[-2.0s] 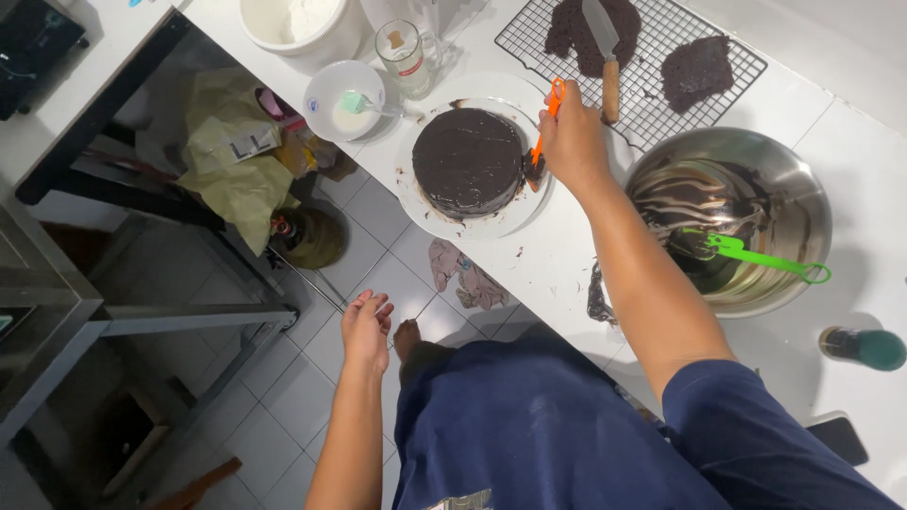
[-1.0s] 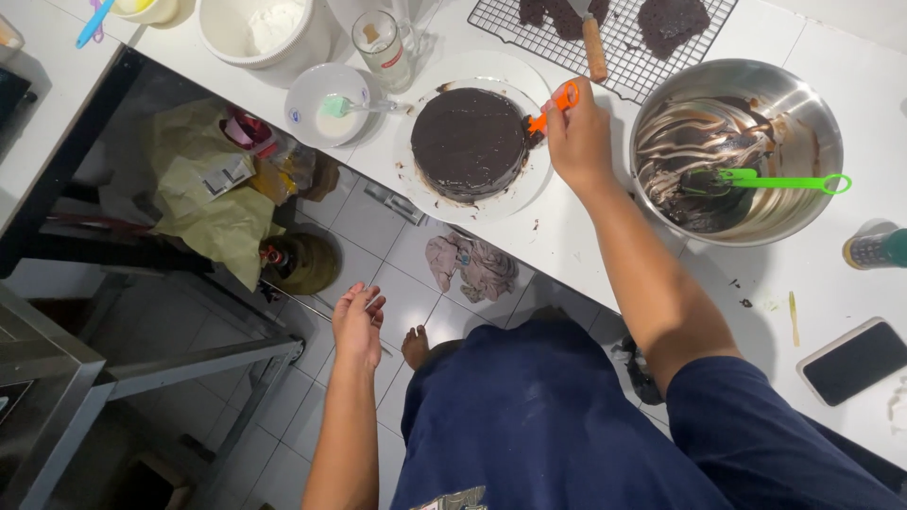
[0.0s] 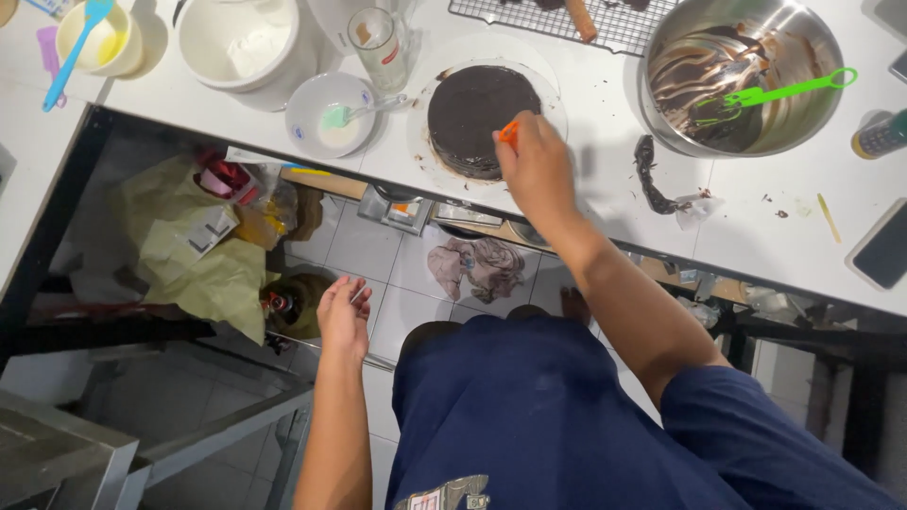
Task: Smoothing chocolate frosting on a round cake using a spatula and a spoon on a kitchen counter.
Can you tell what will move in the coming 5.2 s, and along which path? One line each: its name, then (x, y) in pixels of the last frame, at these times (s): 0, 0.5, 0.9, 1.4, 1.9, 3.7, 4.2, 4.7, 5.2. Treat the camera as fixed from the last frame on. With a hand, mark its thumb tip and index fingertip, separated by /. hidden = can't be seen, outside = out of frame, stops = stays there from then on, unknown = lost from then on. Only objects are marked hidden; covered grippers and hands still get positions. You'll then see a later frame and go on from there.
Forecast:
orange spatula: (509, 133) (447, 129) (554, 92) (601, 88) (568, 84) (489, 91) (526, 60) (550, 39) (558, 59)
left hand: (354, 283)/(347, 280) (359, 285)/(352, 283) (405, 272)/(393, 268) (469, 228)/(460, 222) (481, 208)/(468, 205) (281, 326)/(283, 321) (223, 147)/(217, 143) (262, 37)/(254, 39) (276, 45)/(268, 43)
right hand: (501, 132)/(515, 136) (444, 137)/(459, 129) (558, 64)/(566, 72) (593, 78)/(589, 45) (565, 78)/(560, 65) (523, 78)/(524, 87) unknown

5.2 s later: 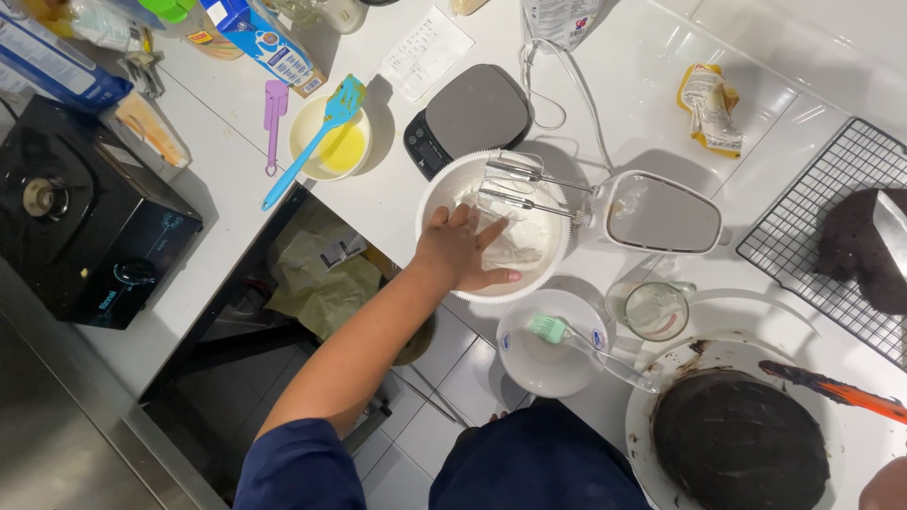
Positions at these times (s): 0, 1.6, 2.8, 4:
orange spatula: (856, 397) outside outside outside
right hand: outside/(879, 324) outside outside outside

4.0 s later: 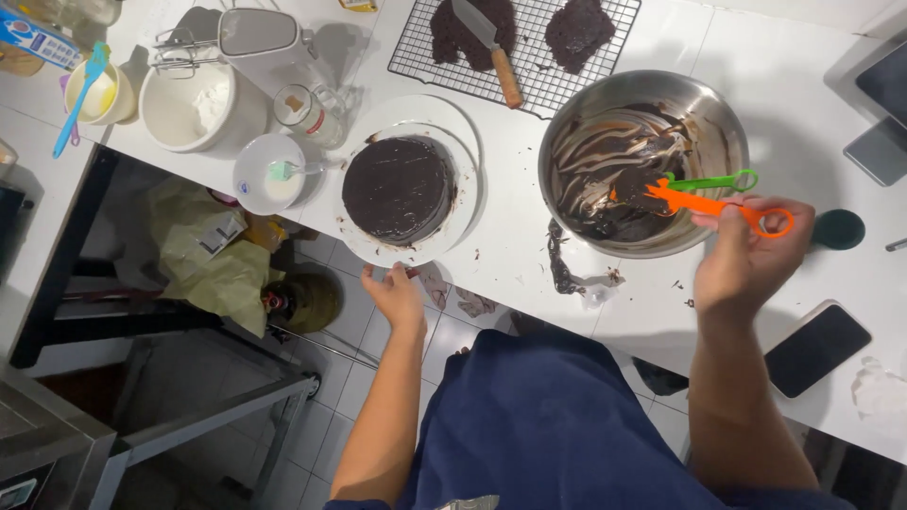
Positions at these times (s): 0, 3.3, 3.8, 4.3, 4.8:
orange spatula: (694, 205) hidden outside (539, 302) (412, 145)
left hand: (395, 268)/(374, 267) outside outside unknown

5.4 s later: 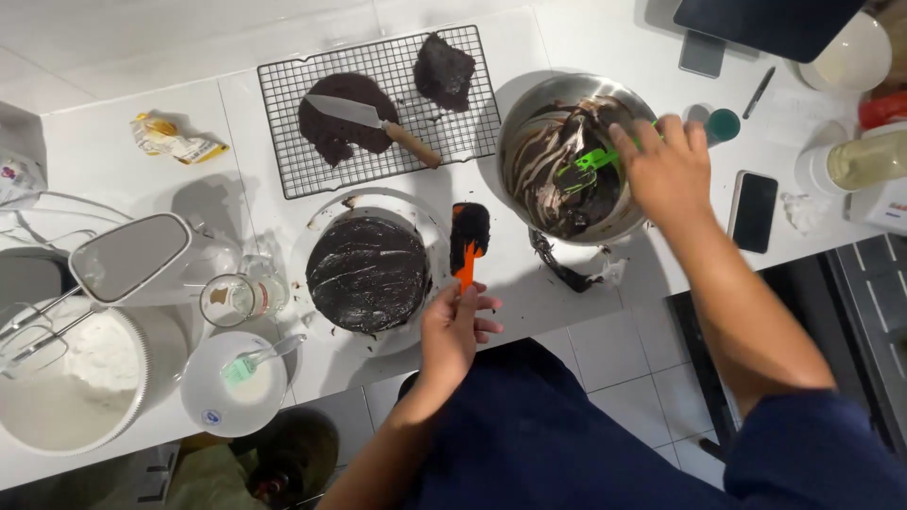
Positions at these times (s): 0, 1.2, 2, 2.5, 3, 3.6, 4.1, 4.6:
orange spatula: (466, 264) (618, 195) (564, 201) (578, 191) (584, 197) (537, 232) (420, 246) (363, 252)
green spatula: (601, 159) (630, 172) (639, 183) (633, 193) (616, 168) (631, 188) stops
left hand: (470, 288)/(485, 289) (606, 227)/(625, 230) (556, 220)/(557, 219) (575, 212)/(574, 210) (578, 223)/(580, 221) (554, 268)/(538, 259) (395, 385)/(375, 367) (267, 468)/(262, 455)
right hand: (626, 155)/(610, 144) (692, 197)/(676, 185) (673, 213)/(664, 200) (668, 223)/(657, 201) (663, 210)/(649, 183) (573, 275)/(559, 254) (450, 266)/(451, 278) (380, 274)/(395, 268)

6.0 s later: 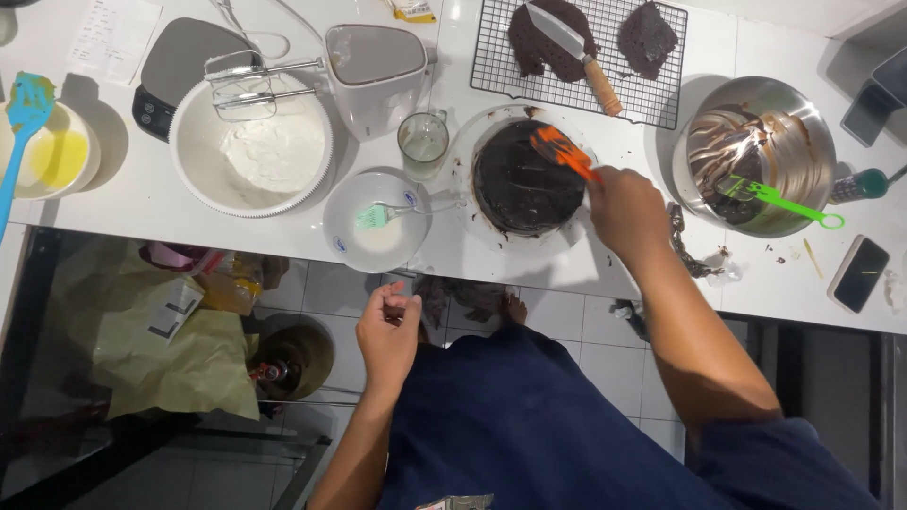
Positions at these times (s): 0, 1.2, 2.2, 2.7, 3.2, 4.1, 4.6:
orange spatula: (572, 160) (627, 157) (620, 148) (584, 132) (605, 159) (600, 133) (595, 179)
left hand: (412, 300)/(402, 291) (433, 318)/(418, 310) (447, 346)/(429, 340) (454, 369)/(436, 363) (453, 304)/(440, 294) (360, 338)/(353, 331) (338, 345)/(333, 340)
right hand: (595, 188)/(597, 185) (655, 169)/(650, 162) (654, 148)/(638, 144) (615, 133)/(611, 135) (635, 182)/(631, 173) (627, 151)/(621, 150) (617, 202)/(608, 199)

